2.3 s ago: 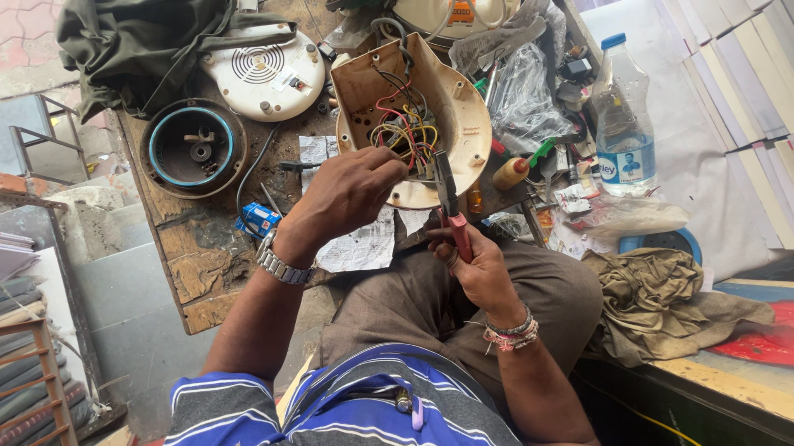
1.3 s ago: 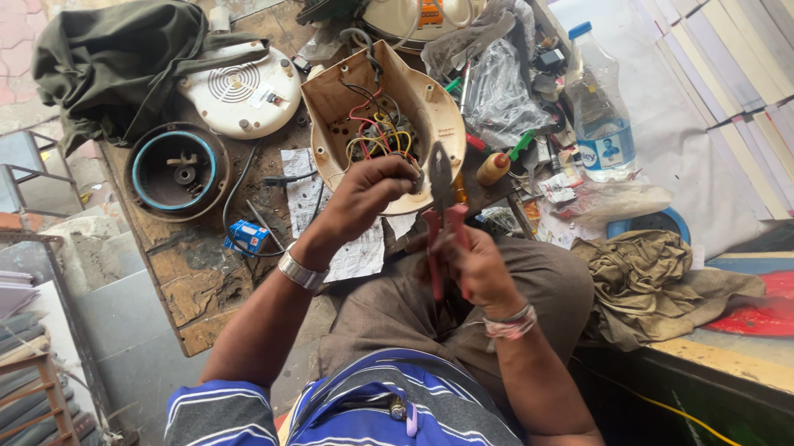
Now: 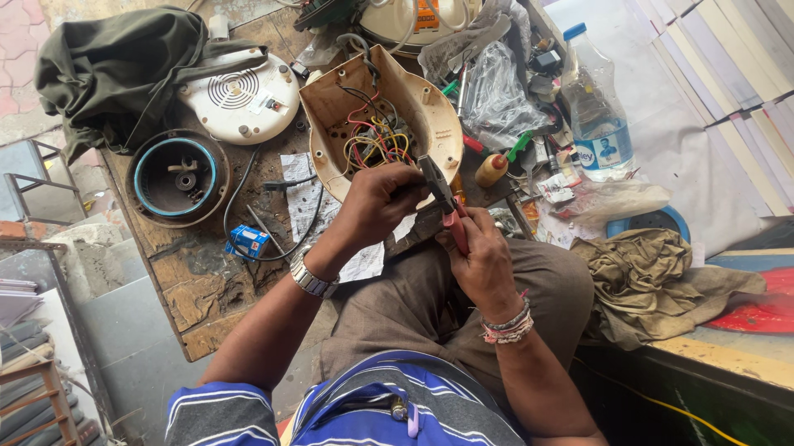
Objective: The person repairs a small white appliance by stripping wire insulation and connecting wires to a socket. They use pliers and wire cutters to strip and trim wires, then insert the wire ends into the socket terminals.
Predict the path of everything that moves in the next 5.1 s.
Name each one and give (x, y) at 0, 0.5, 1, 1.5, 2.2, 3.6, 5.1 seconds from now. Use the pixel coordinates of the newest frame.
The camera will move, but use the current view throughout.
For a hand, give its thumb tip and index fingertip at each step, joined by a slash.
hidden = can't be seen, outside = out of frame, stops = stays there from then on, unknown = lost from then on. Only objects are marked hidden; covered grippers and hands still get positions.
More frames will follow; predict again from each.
red-handled pliers: (448, 208) (444, 214) (440, 217) (434, 215) (551, 183) stops
left hand: (425, 190)/(425, 185) (423, 192)/(430, 190) (418, 192)/(432, 192) (411, 191)/(420, 193) (420, 183)/(424, 183) (400, 189)/(401, 174) (401, 185)/(402, 169)
right hand: (436, 236)/(448, 214) (433, 249)/(432, 237) (428, 247)/(437, 220) (427, 251)/(413, 243) (520, 201)/(519, 189) (406, 186)/(398, 162) (414, 179)/(414, 169)

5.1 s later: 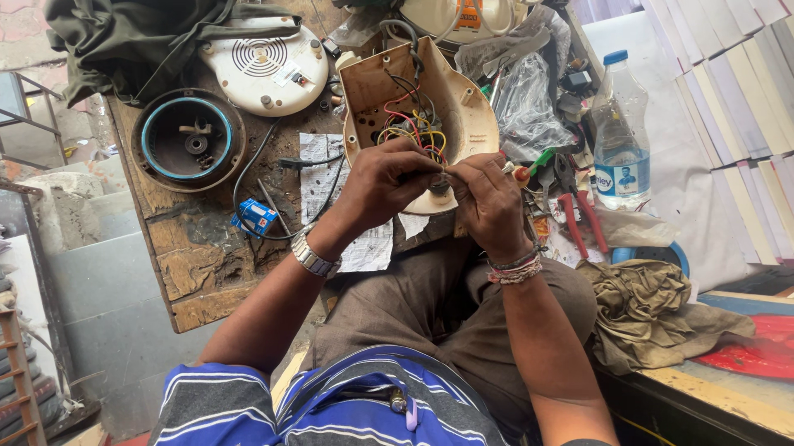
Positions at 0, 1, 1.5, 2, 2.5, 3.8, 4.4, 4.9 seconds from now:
left hand: (434, 181)/(439, 165) (410, 186)/(411, 181) (415, 183)/(413, 179) (416, 180)/(415, 177) (419, 179)/(417, 180) (413, 177)/(411, 182) (411, 177)/(412, 175) (420, 178)/(411, 180)

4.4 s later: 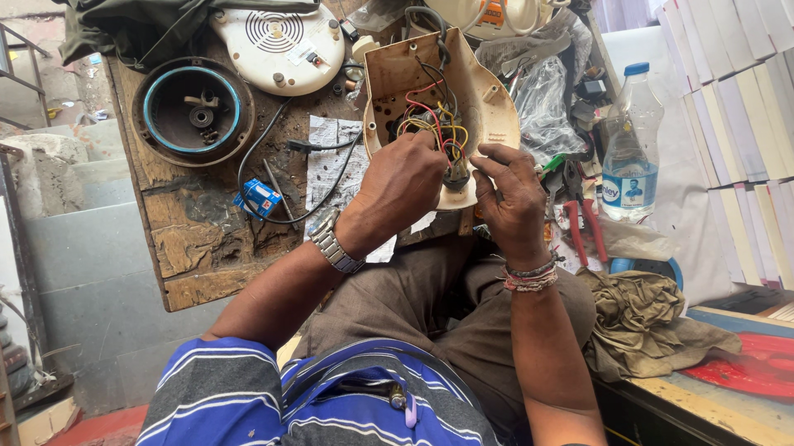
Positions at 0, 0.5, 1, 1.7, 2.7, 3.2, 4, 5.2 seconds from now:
left hand: (428, 173)/(430, 170) (439, 174)/(429, 176) (437, 177)/(438, 160) (445, 174)/(443, 165) (434, 174)/(430, 177) (440, 175)/(432, 173) (440, 176)/(430, 174) (448, 178)/(444, 167)

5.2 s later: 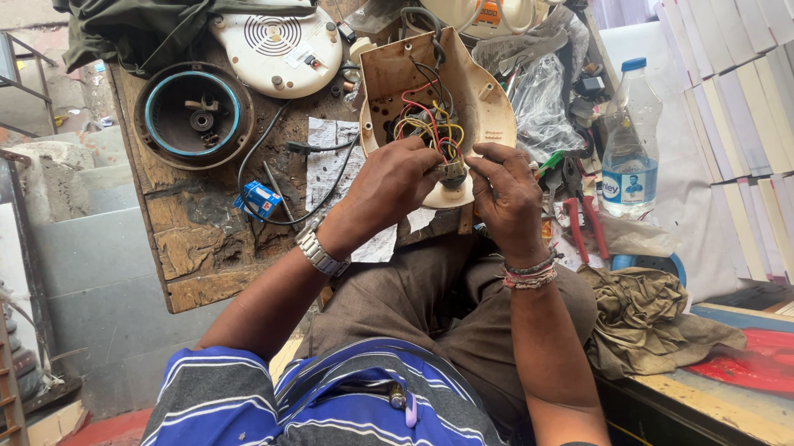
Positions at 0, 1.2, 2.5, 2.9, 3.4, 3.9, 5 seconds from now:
left hand: (444, 176)/(440, 165) (431, 174)/(431, 175) (434, 183)/(442, 173) (435, 182)/(449, 159) (344, 120)/(346, 110) (389, 161)/(393, 159) (386, 97)/(376, 71)

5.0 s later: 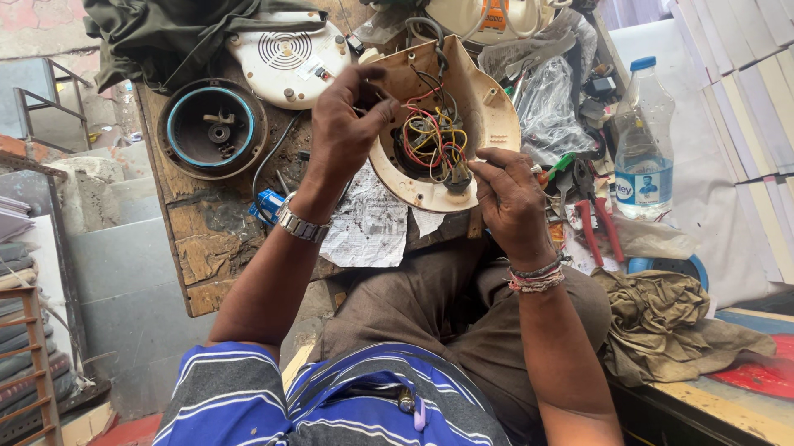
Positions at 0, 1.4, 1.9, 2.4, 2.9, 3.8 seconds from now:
black power cord with plug: (304, 156) (304, 156) (304, 156) (309, 157) (315, 159) (217, 194)
left hand: (393, 104)/(382, 80) (410, 85)/(411, 76) (379, 94)/(376, 84) (325, 146)/(320, 135) (323, 161)/(333, 140) (245, 175)/(230, 158)
right hand: (475, 175)/(473, 162) (471, 175)/(470, 162) (473, 175)/(472, 162) (544, 161)/(554, 147) (507, 219)/(509, 205) (467, 247)/(465, 231)

